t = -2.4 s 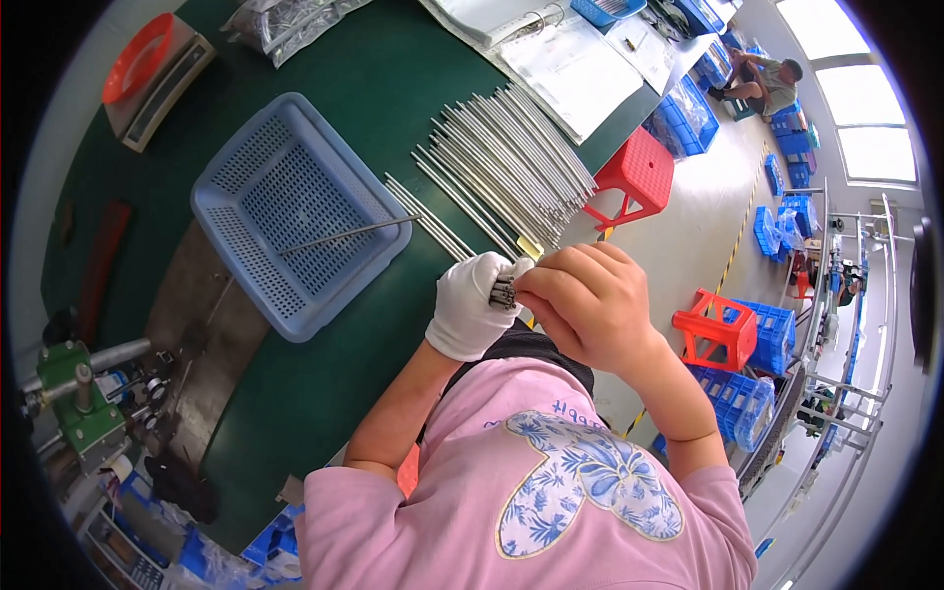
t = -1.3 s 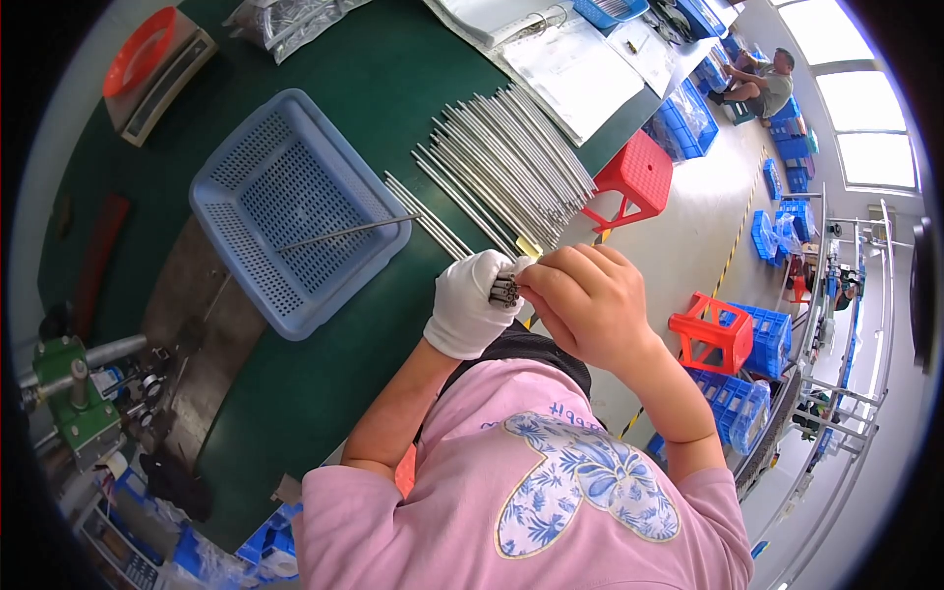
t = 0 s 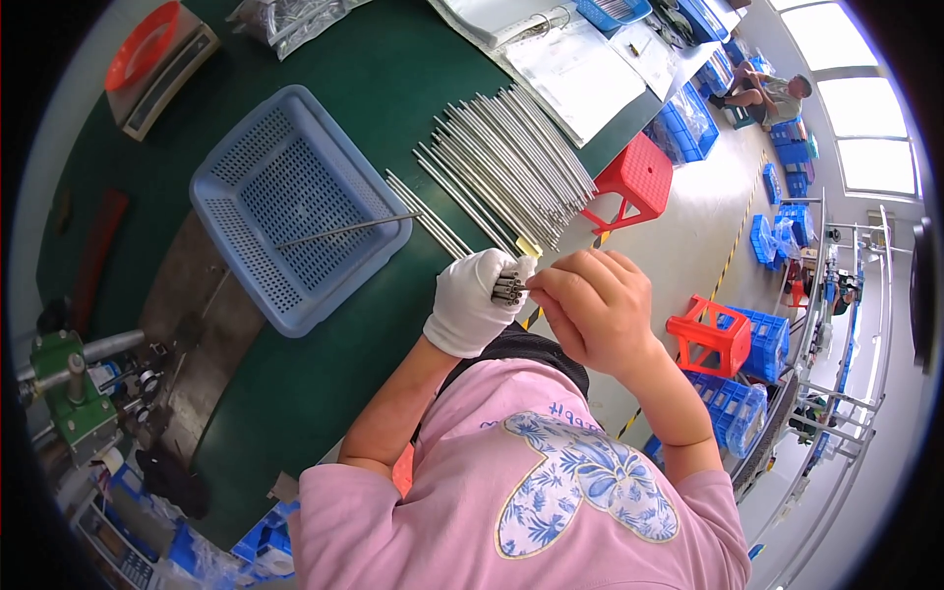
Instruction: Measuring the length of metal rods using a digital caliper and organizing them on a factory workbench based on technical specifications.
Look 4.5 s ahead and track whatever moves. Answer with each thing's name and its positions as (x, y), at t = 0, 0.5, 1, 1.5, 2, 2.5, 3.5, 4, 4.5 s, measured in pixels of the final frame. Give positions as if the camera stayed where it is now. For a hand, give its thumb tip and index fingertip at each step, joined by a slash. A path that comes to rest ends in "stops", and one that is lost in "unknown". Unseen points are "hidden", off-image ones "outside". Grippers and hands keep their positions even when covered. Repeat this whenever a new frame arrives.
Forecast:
thin metal pin gauge: (524, 288) (522, 290) (525, 291) (538, 296) (529, 301) (540, 295) (538, 302) (534, 306) (529, 306)
right hand: (538, 294)/(541, 284) (534, 296)/(536, 284) (539, 296)/(540, 285) (549, 299)/(549, 289) (542, 308)/(540, 295) (558, 298)/(556, 292) (550, 306)/(555, 296) (552, 312)/(551, 301) (545, 318)/(543, 305)

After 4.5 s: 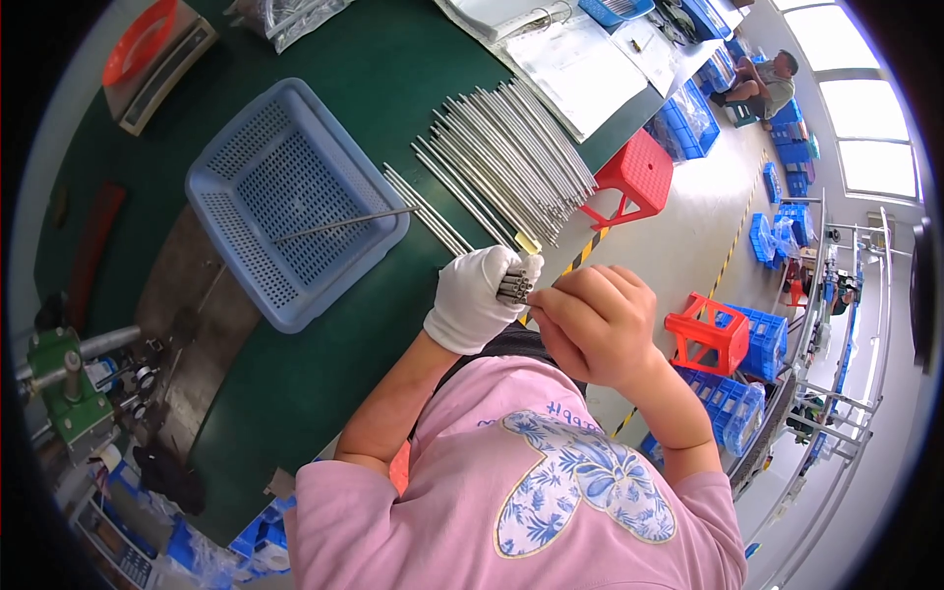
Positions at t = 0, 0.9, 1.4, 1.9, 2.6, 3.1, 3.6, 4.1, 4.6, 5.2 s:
bundle of thin metal tubes: (512, 286) (337, 172) (289, 209) (273, 202) stops
thin metal pin gauge: (527, 302) (614, 307) (600, 319) (599, 322) (697, 379) (676, 368) (732, 401) (680, 357) stops
single thin metal tube: (345, 223) (345, 223) (345, 223) (363, 165) (593, 317) (586, 316) (585, 300) (585, 313) stops
left hand: (538, 270)/(509, 275) (417, 183)/(376, 196) (347, 249)/(331, 229) (411, 169)/(397, 184) (636, 336)/(626, 330) (624, 341)/(612, 335) (623, 328)/(605, 327) stops
right hand: (543, 314)/(541, 301) (630, 309)/(632, 306) (609, 321)/(612, 323) (608, 328)/(614, 327) (695, 381)/(707, 380) (678, 374)/(686, 374) (732, 394)/(739, 398) (685, 359)/(691, 359) stops

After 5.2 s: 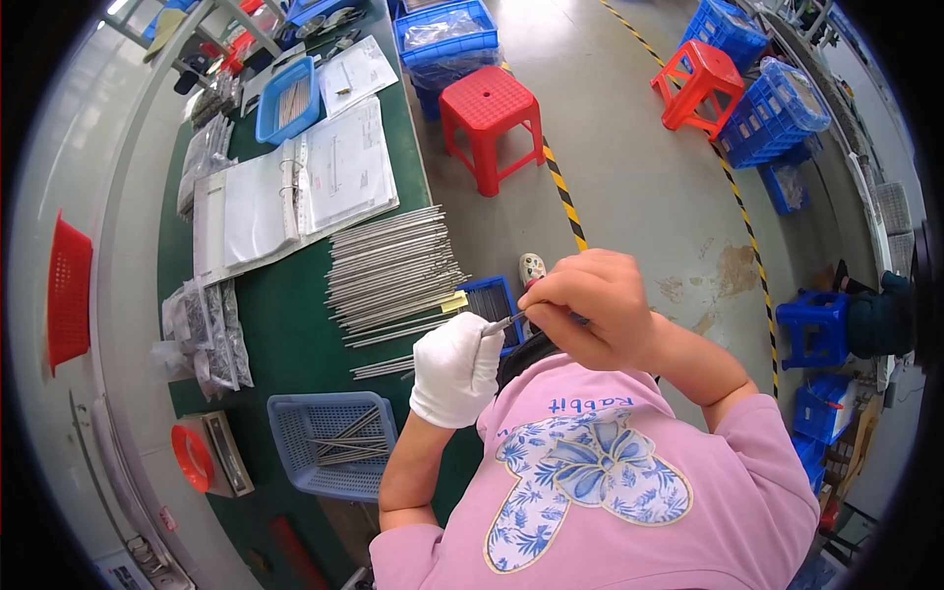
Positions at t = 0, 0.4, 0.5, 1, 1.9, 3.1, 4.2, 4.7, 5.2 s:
thin metal pin gauge: (519, 314) (526, 306) (522, 307) (523, 316) (526, 307) (528, 303) (633, 218) (565, 184) (461, 248)
single thin metal tube: (484, 332) (485, 328) (484, 329) (482, 336) (483, 329) (489, 324) (424, 322) (300, 384) (351, 533)
left hand: (496, 328)/(489, 339) (499, 327)/(490, 337) (500, 327)/(490, 339) (499, 334)/(491, 341) (498, 329)/(488, 338) (500, 328)/(493, 336) (497, 310)/(481, 315) (358, 361)/(347, 352) (401, 507)/(391, 503)
right hand: (538, 297)/(538, 297) (540, 296)/(546, 291) (536, 298)/(543, 296) (546, 300)/(540, 298) (531, 304)/(534, 296) (541, 292)/(548, 291) (648, 206)/(646, 211) (566, 175)/(569, 185) (458, 235)/(462, 235)

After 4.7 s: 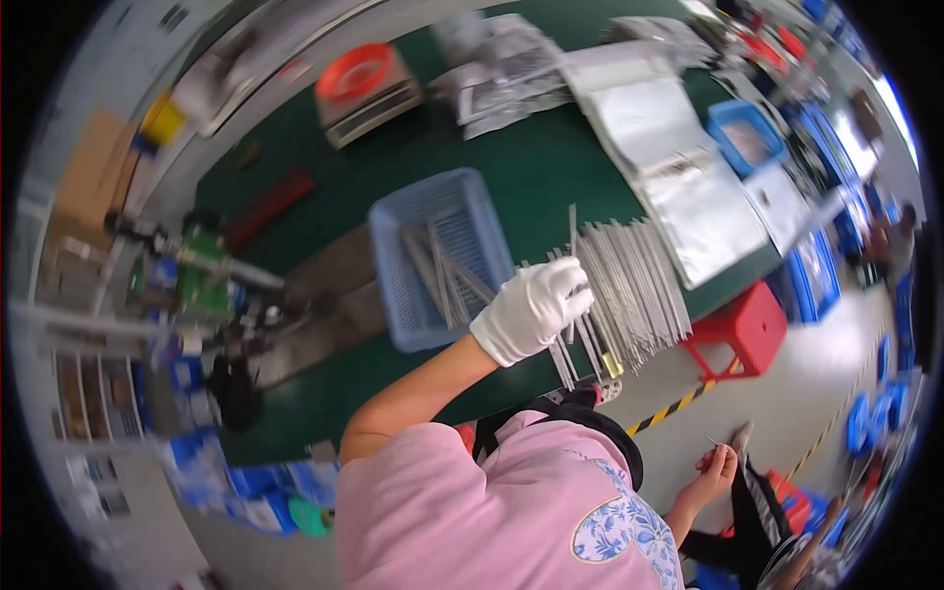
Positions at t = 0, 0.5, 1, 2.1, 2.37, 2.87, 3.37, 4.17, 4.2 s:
thin metal pin gauge: (717, 444) (677, 380) (665, 420) (648, 485) (645, 477) hidden hidden hidden hidden
single thin metal tube: (571, 273) (373, 304) hidden hidden hidden (366, 299) stops
yellow paper note: (611, 364) (611, 364) (611, 364) (610, 366) (624, 320) (662, 387) (670, 399) (660, 398) (649, 386)
left hand: (575, 307)/(585, 296) (376, 333)/(380, 323) (383, 310)/(385, 300) (595, 350)/(594, 349) (608, 315)/(607, 314) (635, 377)/(629, 370) (637, 391)/(630, 386) (628, 374)/(624, 372) (626, 372)/(622, 370)
right hand: (725, 445)/(716, 447) (690, 378)/(688, 381) (673, 422)/(675, 427) (653, 490)/(651, 492) (649, 482)/(647, 485) (628, 429)/(634, 437) (624, 432)/(630, 445) (637, 436)/(642, 443) (637, 435)/(643, 443)

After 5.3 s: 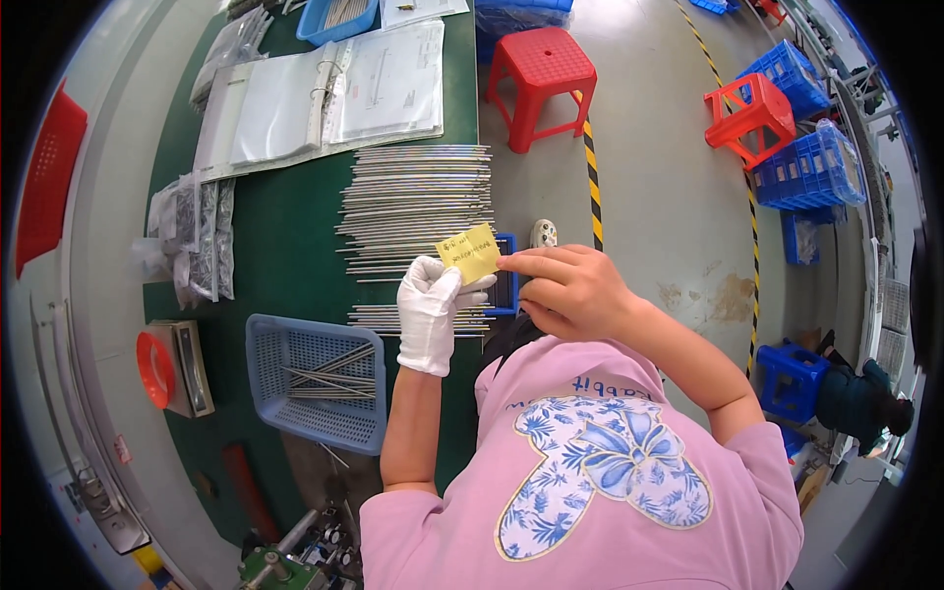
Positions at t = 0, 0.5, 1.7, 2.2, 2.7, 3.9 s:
thin metal pin gauge: hidden (599, 279) (644, 274) (635, 294) (617, 277) (490, 290)
yellow paper note: (469, 254) (396, 237) (325, 244) stops
bundle of thin metal tubes: (395, 320) (395, 320) (407, 322) (411, 303) (415, 300) (377, 357)
left hand: (454, 266)/(446, 272) (386, 249)/(385, 252) (459, 331)/(466, 286) (451, 315)/(455, 259) (449, 319)/(451, 312) (445, 271)/(441, 294)
right hand: (532, 300)/(537, 296) (611, 279)/(615, 276) (650, 271)/(653, 268) (645, 291)/(646, 289) (626, 275)/(625, 270) (499, 285)/(497, 283)

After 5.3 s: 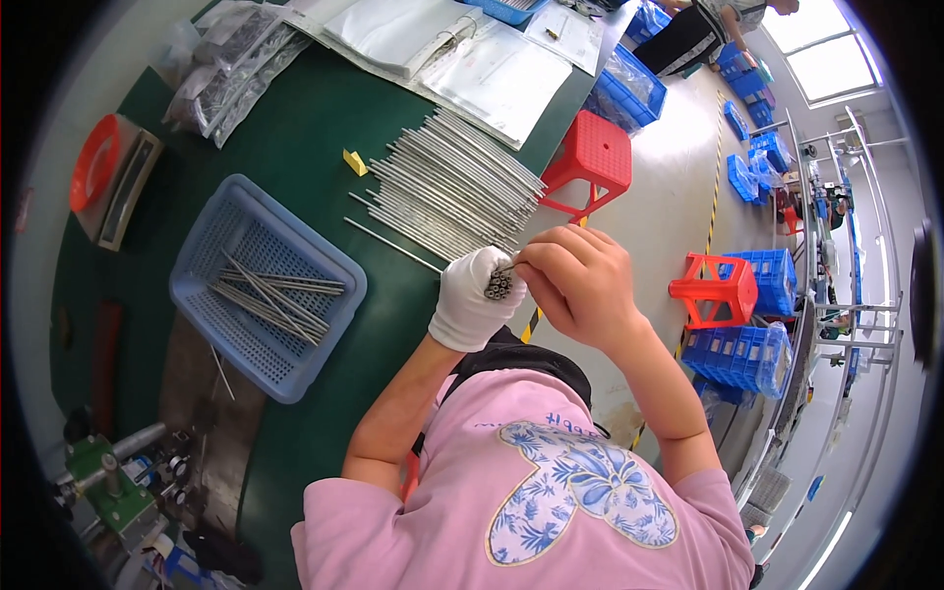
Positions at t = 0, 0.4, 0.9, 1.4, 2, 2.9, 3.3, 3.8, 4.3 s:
thin metal pin gauge: (510, 267) (510, 273) (514, 274) (518, 275) (522, 274) (521, 284) (523, 283) (514, 282) hidden
right hand: (525, 267)/(527, 261) (520, 278)/(522, 271) (516, 273)/(518, 270) (526, 278)/(530, 272) (537, 269)/(539, 267) (530, 287)/(536, 279) (532, 287)/(535, 279) (525, 286)/(526, 277) (521, 287)/(522, 278)

